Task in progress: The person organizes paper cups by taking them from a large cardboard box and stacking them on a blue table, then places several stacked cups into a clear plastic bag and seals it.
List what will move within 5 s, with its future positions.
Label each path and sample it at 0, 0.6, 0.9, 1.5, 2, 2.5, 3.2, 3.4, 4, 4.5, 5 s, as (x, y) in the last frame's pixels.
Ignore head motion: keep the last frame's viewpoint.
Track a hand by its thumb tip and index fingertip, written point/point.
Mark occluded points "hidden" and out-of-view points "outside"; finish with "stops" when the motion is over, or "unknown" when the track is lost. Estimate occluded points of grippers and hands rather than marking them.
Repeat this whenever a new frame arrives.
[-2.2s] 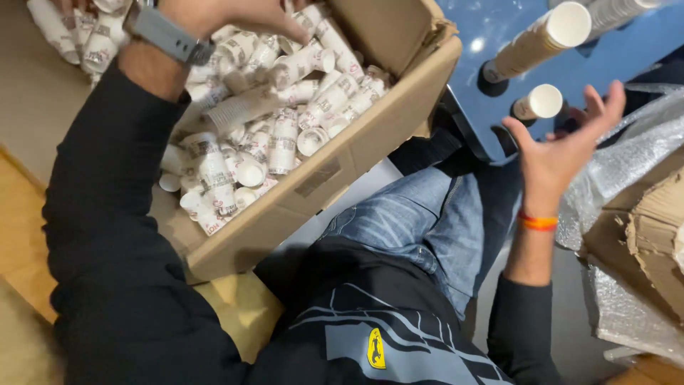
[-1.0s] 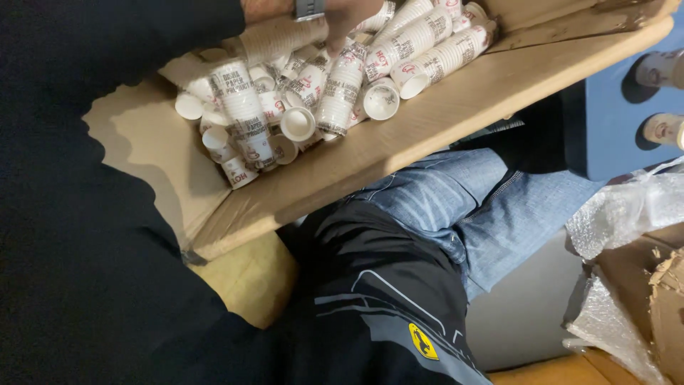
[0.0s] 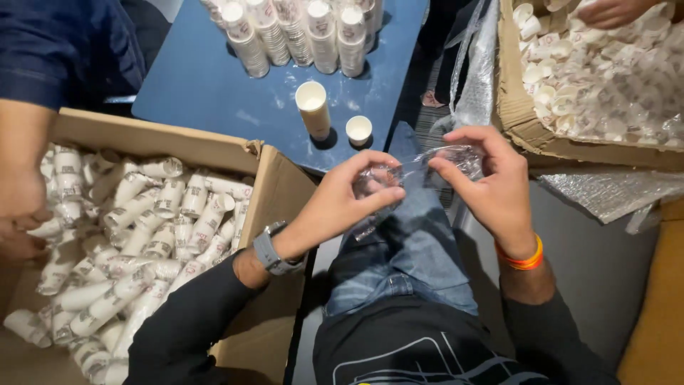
clear plastic bag: (411, 171) (408, 161) (373, 190) (351, 208) (341, 228) (349, 200) (352, 206) (385, 220) (361, 201) (343, 173) (369, 188)
short stack of paper cups: (359, 132) (359, 132) (359, 132) (359, 132) (356, 113) (357, 96) stops
left hand: (399, 195)/(393, 159) (358, 153)/(360, 150) (374, 167)/(367, 169) (364, 182)/(354, 181) (359, 215)/(352, 202) (347, 194)/(349, 170) (352, 181)/(349, 174) (374, 240)/(367, 230) (330, 155)/(356, 148) (368, 182)/(369, 147) (382, 233)/(389, 187)
right hand: (436, 163)/(449, 136) (456, 143)/(459, 131) (387, 191)/(395, 163) (381, 193)/(384, 176) (344, 127)/(349, 89) (321, 129)/(345, 71) (386, 214)/(385, 204) (433, 294)/(437, 292) (395, 190)/(399, 183) (375, 140)/(374, 118) (308, 142)/(318, 86)

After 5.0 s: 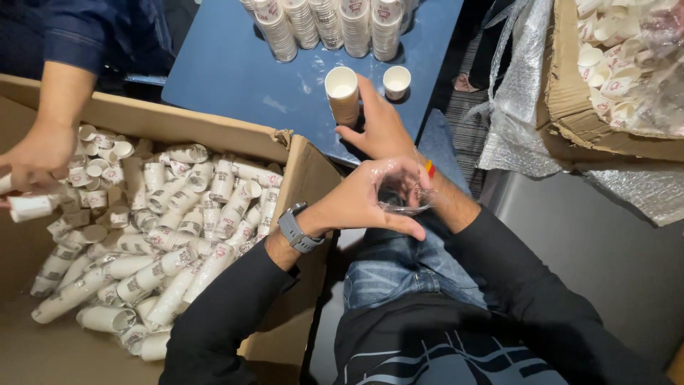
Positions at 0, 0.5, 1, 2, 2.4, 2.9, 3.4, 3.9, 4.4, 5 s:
tall stack of paper cups: (343, 96) (464, 77) (409, 143) (380, 177) (390, 197) (377, 196) (365, 209) (397, 204) (377, 205) (364, 139)
clear plastic bag: (403, 190) (390, 169) (381, 181) (381, 175) (391, 195) (375, 187) (366, 209) (395, 197) (375, 205) (364, 139)
left hand: (417, 239)/(425, 189) (415, 202)/(404, 157) (417, 200)/(410, 133) (408, 199)/(398, 126) (408, 189)/(413, 151) (365, 135)/(382, 117) (356, 135)/(366, 101) (394, 153)/(401, 140) (380, 145)/(378, 133) (340, 117)/(356, 120)
right hand: (334, 135)/(347, 74) (438, 115)/(474, 50) (400, 195)/(408, 115) (394, 215)/(395, 193) (391, 179)/(395, 165) (376, 178)/(381, 145) (353, 215)/(361, 190) (397, 159)/(410, 160) (381, 146)/(400, 121) (366, 160)/(366, 119)

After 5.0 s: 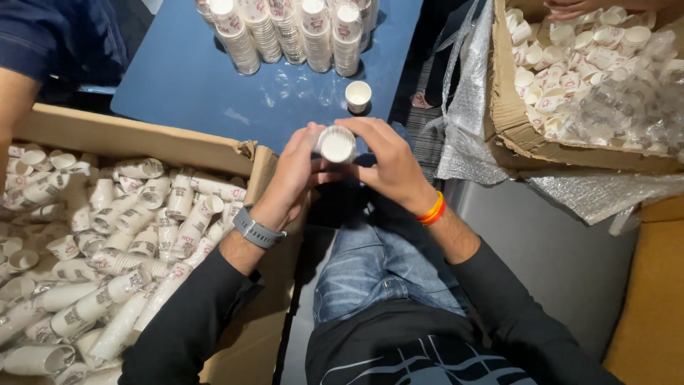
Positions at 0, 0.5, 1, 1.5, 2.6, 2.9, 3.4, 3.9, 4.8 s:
tall stack of paper cups: (337, 147) (290, 72) (278, 55) (289, 75) stops
clear plastic bag: (337, 147) (290, 72) (278, 55) (289, 75) stops
left hand: (312, 127)/(328, 130) (339, 147)/(328, 131) (344, 147)/(334, 134) (328, 160)/(320, 152) (216, 209)/(204, 193) (222, 244)/(216, 225) (175, 194)/(172, 207) (175, 181)/(145, 172) (171, 167)/(178, 171)
right hand: (339, 167)/(338, 127) (291, 103)/(312, 94) (286, 84)/(291, 73) (297, 112)/(296, 98) (379, 241)/(379, 236) (380, 242)/(379, 237) (381, 242)/(381, 238) (380, 244)/(380, 239) (377, 231)/(376, 222)

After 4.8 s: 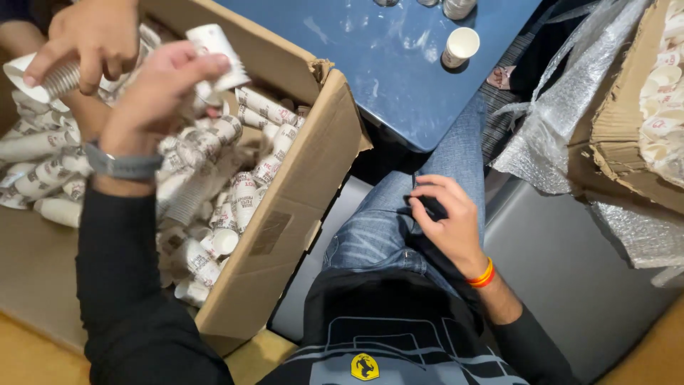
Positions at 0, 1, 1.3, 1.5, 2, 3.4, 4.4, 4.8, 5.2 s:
short stack of paper cups: (460, 48) (460, 48) (460, 48) (460, 48) (452, 52) (424, 99) stops
white paper cup with red print: hidden (462, 93) (462, 84) (437, 92) (439, 101) (439, 101) hidden hidden hidden
few nested paper cups with red print: (217, 57) (369, 55) (367, 49) (375, 52) (383, 60) (377, 59) (397, 65) (410, 93) (467, 64)
white paper cup with red print: (205, 98) (371, 117) (369, 112) (371, 117) (374, 124) (372, 122) (380, 126) (383, 135) (376, 121)
left hand: (225, 64)/(230, 72) (388, 63)/(395, 59) (387, 59)/(391, 56) (393, 63)/(399, 62) (397, 71)/(403, 74) (393, 68)/(397, 72) (403, 78)/(409, 74) (415, 97)/(411, 87) (381, 81)/(400, 85)
right hand: (413, 202)/(415, 192) (436, 121)/(457, 94) (437, 101)/(438, 59) (418, 107)/(418, 62) (458, 69)/(463, 56) (451, 85)/(458, 79) (434, 85)/(440, 67) (418, 117)/(430, 69) (451, 80)/(465, 33)

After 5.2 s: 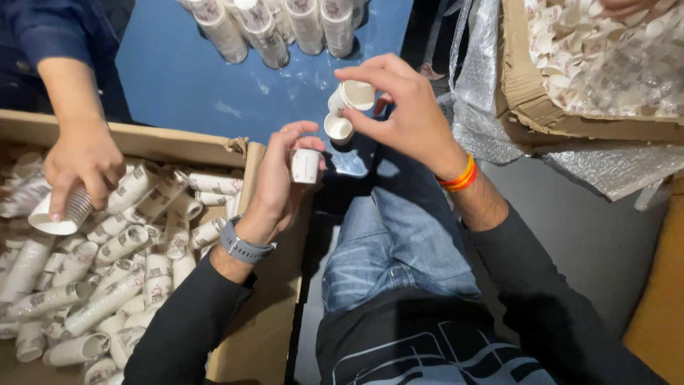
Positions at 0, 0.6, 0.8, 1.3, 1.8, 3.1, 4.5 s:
short stack of paper cups: (339, 128) (339, 128) (355, 125) (353, 123) (353, 127) (353, 136) (353, 136)
few nested paper cups with red print: (353, 96) (354, 122) hidden hidden hidden hidden hidden
white paper cup with red print: (306, 166) (326, 109) (358, 119) hidden hidden hidden hidden
left hand: (295, 132)/(315, 128) (344, 122)/(326, 78) (371, 133)/(364, 100) (266, 135)/(256, 121) (250, 221)/(239, 203) (232, 215)/(214, 195) (181, 271)/(167, 273)
right hand: (347, 113)/(338, 74) (352, 152)/(347, 84) (361, 146)/(360, 105) (350, 146)/(362, 108) (349, 149)/(361, 115) (397, 214)/(398, 194) (395, 198)/(398, 194)

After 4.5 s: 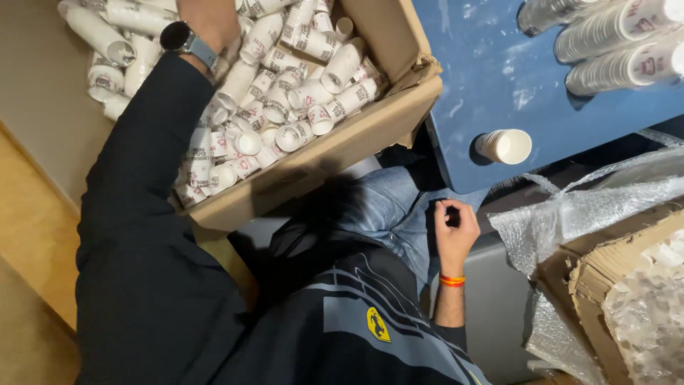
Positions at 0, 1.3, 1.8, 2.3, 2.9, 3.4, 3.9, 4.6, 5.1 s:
white paper cup with red print: hidden hidden (361, 7) (537, 158) (517, 151) (517, 151) hidden hidden hidden
white paper cup with red print: hidden hidden hidden (483, 145) (489, 144) (530, 169) hidden hidden hidden
white paper cup with red print: hidden hidden hidden (504, 110) (501, 108) (524, 110) (516, 153) hidden hidden
right hand: (439, 203)/(445, 204) (444, 198)/(452, 194) (464, 184)/(485, 175) (522, 183)/(536, 180) (483, 182)/(533, 163) (507, 179)/(547, 151) (472, 166)/(512, 140) (472, 157)/(515, 141) (469, 221)/(521, 216)

